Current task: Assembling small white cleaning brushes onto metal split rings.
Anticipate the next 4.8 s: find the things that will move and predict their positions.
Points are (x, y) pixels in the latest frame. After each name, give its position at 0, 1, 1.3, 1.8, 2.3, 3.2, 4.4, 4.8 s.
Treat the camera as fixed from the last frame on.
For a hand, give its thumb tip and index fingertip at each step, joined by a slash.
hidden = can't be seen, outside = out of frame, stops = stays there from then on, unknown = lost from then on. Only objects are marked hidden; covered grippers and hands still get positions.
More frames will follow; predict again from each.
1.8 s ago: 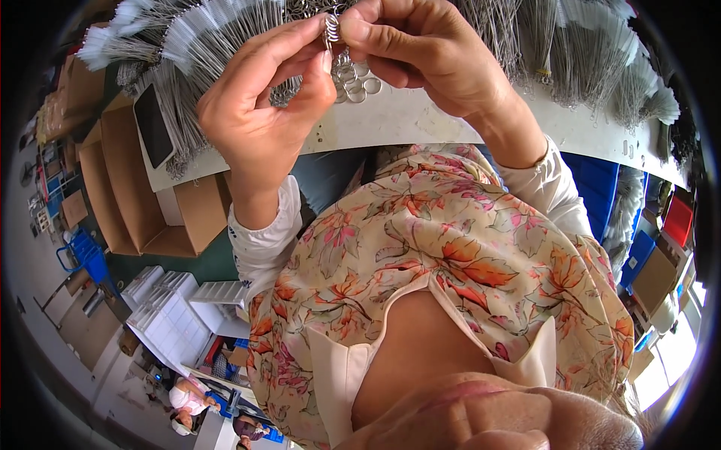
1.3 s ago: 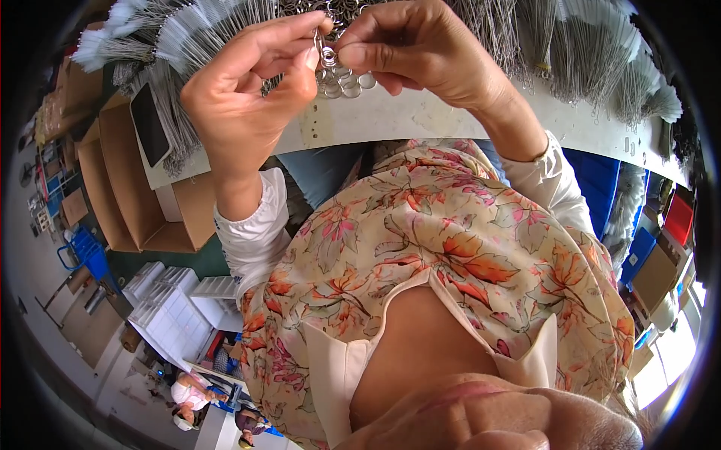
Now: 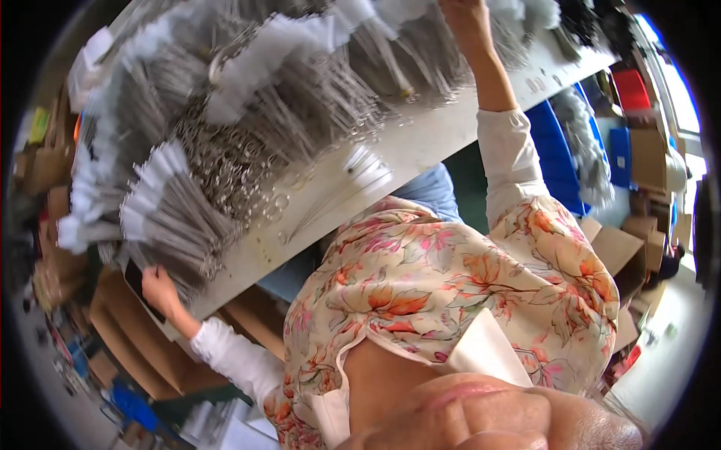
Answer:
bunch of white wire brushes: (341, 189) (341, 189) (341, 189) (341, 189) hidden hidden (298, 201) (299, 199)
metal split ring: (283, 237) (283, 237) (283, 237) (283, 237) hidden hidden (259, 209) (241, 205)
bunch of white wire brushes: hidden hidden hidden outside (302, 205) (337, 199) (281, 193) (256, 198)
left hand: (160, 264)/(156, 268) (140, 263)/(135, 255) (134, 277)/(133, 266) (193, 198)/(197, 174) (289, 155)/(279, 149) (339, 211)/(321, 196) (264, 217)/(245, 194) (243, 214)/(220, 190)
right hand: outside outside (492, 6)/(495, 6) outside (275, 94)/(252, 115) (344, 192)/(344, 195) (287, 197)/(287, 204) (257, 191)/(254, 196)

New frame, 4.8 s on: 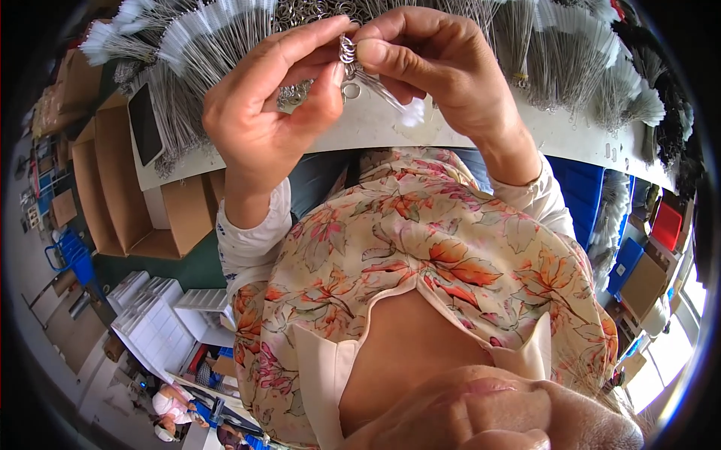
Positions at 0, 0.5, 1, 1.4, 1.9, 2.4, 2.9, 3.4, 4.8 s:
bunch of white wire brushes: (385, 93) (368, 92) (343, 77) (283, 112) (253, 200) (300, 196) hidden hidden hidden
metal split ring: (342, 51) (351, 44) (305, 41) (268, 77) hidden hidden hidden hidden hidden
bunch of white wire brushes: (358, 56) (369, 68) (334, 65) (273, 118) (248, 205) (298, 198) hidden hidden hidden
left hand: (333, 64)/(333, 20) (335, 43)/(338, 28) (276, 45)/(298, 32) (224, 73)/(251, 65) (280, 161)/(278, 163) (321, 201)/(318, 194) (175, 85)/(187, 67) outside unknown
right hand: (366, 50)/(356, 55) (381, 56)/(365, 50) (350, 60)/(335, 57) (297, 104)/(286, 91) (336, 129)/(331, 124) (344, 135)/(339, 130) (365, 33)/(356, 27) outside unknown

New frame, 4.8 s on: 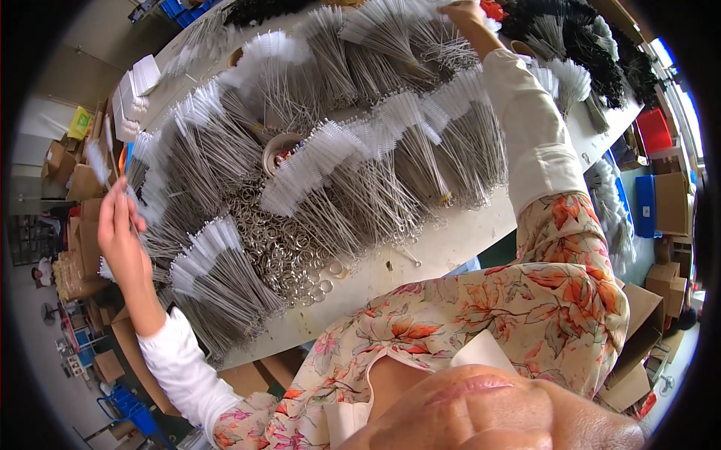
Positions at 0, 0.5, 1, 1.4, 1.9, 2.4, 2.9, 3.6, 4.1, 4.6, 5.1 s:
bunch of white wire brushes: (109, 174) (190, 311) (202, 303) (254, 211) (373, 254) (384, 279) (442, 229) (366, 258) (344, 280) (302, 291) (312, 294)
metal split ring: hidden hidden hidden hidden hidden hidden hidden (295, 288) (291, 303) (284, 294) (286, 299)
left hand: (118, 194)/(119, 176) (202, 328)/(215, 315) (215, 325)/(228, 315) (251, 246)/(246, 239) (378, 282)/(375, 272) (376, 304)/(373, 299) (273, 237)/(268, 243) (284, 310)/(281, 299) (290, 334)/(276, 321) (280, 330)/(271, 313) (281, 333)/(271, 315)
right hand: (445, 9)/(454, 7) (315, 35)/(317, 34) (306, 10)/(298, 7) (246, 275)/(233, 270) (393, 238)/(389, 240) (385, 299)/(380, 299) (388, 262)/(385, 259) (311, 322)/(304, 320) (304, 342)/(297, 339) (290, 325)/(288, 323) (296, 323)/(294, 322)

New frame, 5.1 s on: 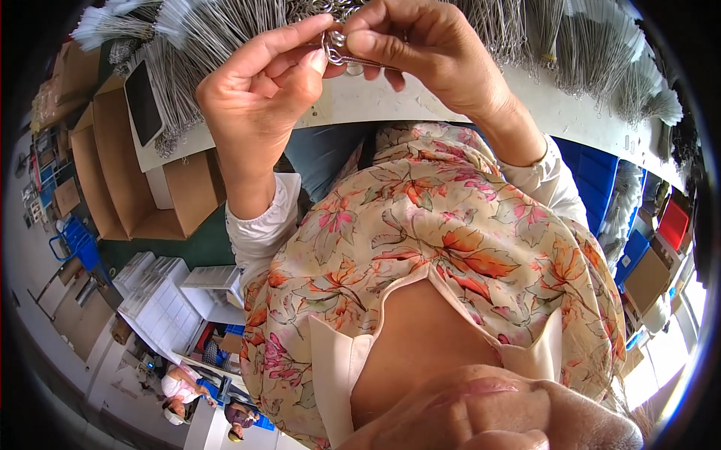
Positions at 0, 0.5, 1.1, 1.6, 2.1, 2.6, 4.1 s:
bunch of white wire brushes: (363, 56) (358, 63) (399, 68) (442, 80) (433, 82) stops
metal split ring: (326, 43) (326, 45) (327, 49) (344, 72) (358, 94) (358, 94) hidden
bunch of white wire brushes: hidden hidden hidden hidden hidden (606, 10) (652, 81)
left hand: (312, 54)/(316, 18) (312, 57)/(313, 18) (303, 52)/(316, 25) (172, 71)/(166, 78) (164, 72)/(166, 75) (241, 2)/(230, 7) outside
right hand: (352, 46)/(342, 50) (355, 62)/(350, 64) (353, 53)/(330, 41) (379, 91)/(367, 87) outside (605, 27)/(602, 24) (638, 81)/(641, 86)

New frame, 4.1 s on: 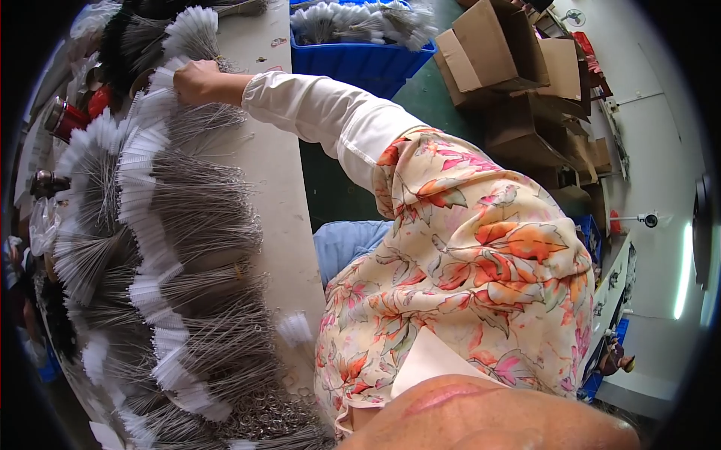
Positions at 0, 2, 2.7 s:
bunch of white wire brushes: (169, 77) (118, 332) (323, 410)
left hand: (220, 418)/(219, 414) outside (276, 404)/(271, 413)
right hand: (182, 97)/(186, 86) (149, 357)/(153, 371) (243, 396)/(249, 409)

